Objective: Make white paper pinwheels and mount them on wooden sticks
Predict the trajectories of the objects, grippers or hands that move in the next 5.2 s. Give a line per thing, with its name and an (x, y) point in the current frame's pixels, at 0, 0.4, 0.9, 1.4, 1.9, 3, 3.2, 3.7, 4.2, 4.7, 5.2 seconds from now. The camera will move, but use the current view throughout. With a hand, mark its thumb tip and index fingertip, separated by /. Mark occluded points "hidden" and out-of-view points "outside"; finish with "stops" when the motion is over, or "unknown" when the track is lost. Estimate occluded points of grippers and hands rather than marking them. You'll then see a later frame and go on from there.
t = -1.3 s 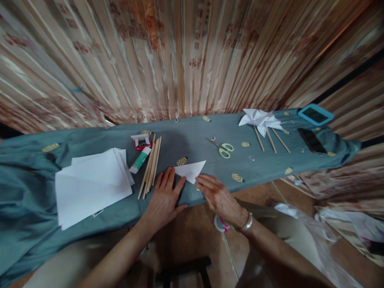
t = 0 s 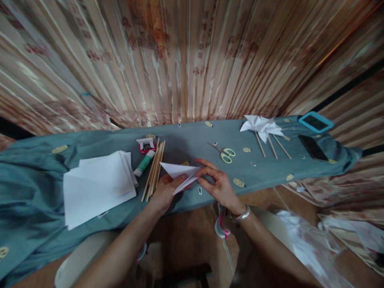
creased white paper square: (182, 174) (184, 176) (186, 180) (184, 174) (187, 177) (188, 167) (187, 164) (194, 173) (192, 172) (181, 157) (174, 149)
green-handled scissors: (223, 152) (223, 152) (223, 152) (223, 152) (223, 152) (223, 152) (223, 152) (223, 152) (223, 152) (222, 152) (220, 161)
left hand: (190, 175)/(187, 171) (188, 174)/(183, 170) (189, 175)/(186, 171) (187, 173)/(184, 172) (191, 177)/(190, 178) (175, 167)/(174, 162) (176, 166)/(174, 160) (187, 179)/(185, 178) (184, 168)/(182, 179) (169, 163)/(170, 162) (170, 159)/(164, 150)
right hand: (199, 178)/(196, 178) (200, 173)/(196, 176) (198, 172)/(199, 173) (201, 171)/(200, 171) (197, 176)/(199, 166) (205, 169)/(205, 172) (208, 170)/(207, 169) (212, 166)/(214, 156) (207, 169)/(203, 161) (224, 158)/(223, 153) (222, 164)/(223, 159)

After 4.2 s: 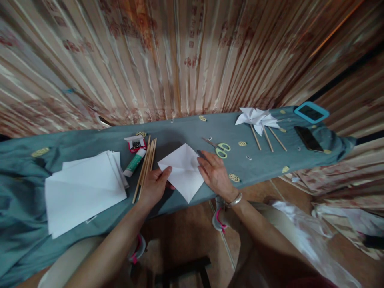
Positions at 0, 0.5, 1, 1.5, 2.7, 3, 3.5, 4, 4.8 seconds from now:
creased white paper square: (185, 170) (173, 155) (164, 146) (169, 143) (142, 132) (154, 134) (159, 138) stops
green-handled scissors: (217, 147) (216, 148) (214, 157) (201, 156) (193, 179) (186, 186) (185, 184) stops
left hand: (175, 167)/(174, 178) (159, 162)/(161, 160) (159, 158)/(154, 149) (161, 156)/(159, 146) (155, 150)/(146, 145) (162, 154)/(154, 145) (167, 157)/(158, 150) (168, 157)/(160, 152) (169, 157)/(161, 154)
right hand: (200, 166)/(197, 158) (219, 154)/(217, 148) (216, 160)/(217, 155) (202, 159)/(202, 156) (189, 186)/(185, 177) (185, 197)/(179, 187) (184, 192)/(178, 185) stops

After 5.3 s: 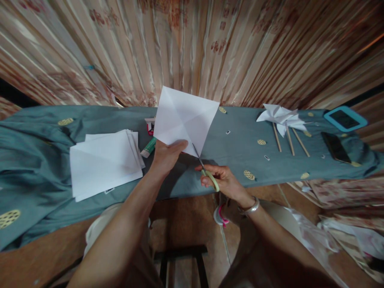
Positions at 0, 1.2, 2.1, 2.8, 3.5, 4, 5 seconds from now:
creased white paper square: (184, 121) (190, 125) (193, 127) (194, 128) stops
left hand: (189, 141)/(182, 138) (193, 146)/(188, 141) (196, 148)/(190, 140) stops

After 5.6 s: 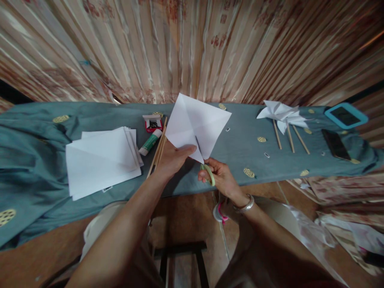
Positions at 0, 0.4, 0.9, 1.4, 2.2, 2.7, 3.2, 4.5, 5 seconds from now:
creased white paper square: (195, 127) (195, 129) (195, 129) (196, 128) (195, 128) (194, 128) (195, 129) (214, 156) (213, 143)
green-handled scissors: (204, 163) (205, 163) (205, 163) (205, 163) (205, 163) (205, 163) (205, 162) (245, 146) (243, 141)
left hand: (197, 147)/(191, 138) (197, 148)/(192, 141) (196, 149)/(192, 144) (197, 149)/(193, 143) (197, 148)/(192, 144) (197, 148)/(192, 145) (197, 149)/(192, 146) (200, 155)/(198, 157) (207, 149)/(202, 148)
right hand: (197, 174)/(199, 168) (197, 174)/(197, 166) (197, 175)/(198, 166) (197, 174)/(198, 165) (197, 175)/(201, 167) (197, 175)/(201, 168) (197, 175)/(202, 171) (227, 152)/(228, 146) (228, 143)/(228, 142)

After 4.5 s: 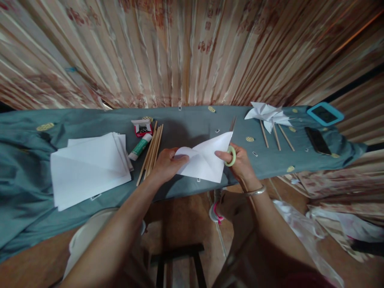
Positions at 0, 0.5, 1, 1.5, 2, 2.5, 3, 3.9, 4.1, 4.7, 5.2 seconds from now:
creased white paper square: (203, 158) (202, 145) (171, 128) stops
green-handled scissors: (232, 147) (230, 143) (209, 156) (198, 170) stops
left hand: (189, 158)/(188, 159) (196, 152)/(192, 151) (165, 131)/(162, 130) (166, 131)/(162, 129) (167, 134)/(165, 130) (167, 135)/(166, 130) (167, 135)/(164, 129) stops
right hand: (215, 153)/(216, 148) (216, 144)/(217, 143) (208, 161)/(197, 159) (193, 182)/(187, 176) stops

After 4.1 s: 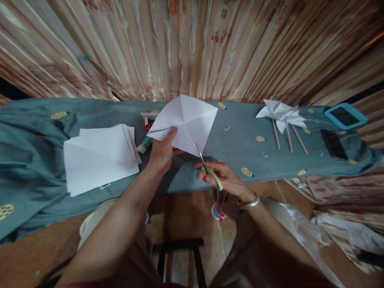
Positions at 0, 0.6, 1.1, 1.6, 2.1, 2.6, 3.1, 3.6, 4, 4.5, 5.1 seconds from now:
creased white paper square: (184, 124) (183, 124) (184, 124) (183, 123) (183, 123) (183, 123) (183, 124) (188, 127) (192, 130) (195, 132) (195, 132)
left hand: (176, 129)/(172, 122) (176, 128)/(173, 123) (175, 128)/(172, 122) (174, 128)/(171, 120) (174, 128)/(171, 121) (175, 127)/(170, 121) (175, 127)/(171, 121) (179, 131)/(176, 124) (184, 134)/(181, 129) (188, 136)/(186, 134) (187, 136)/(186, 133)
right hand: (201, 179)/(194, 171) (200, 178)/(194, 171) (200, 179)/(195, 171) (199, 179)/(195, 170) (199, 178)/(195, 170) (199, 178)/(195, 171) (199, 178)/(195, 171) (199, 177)/(195, 170) (199, 177)/(197, 170) (199, 173)/(198, 163) (199, 173)/(196, 161)

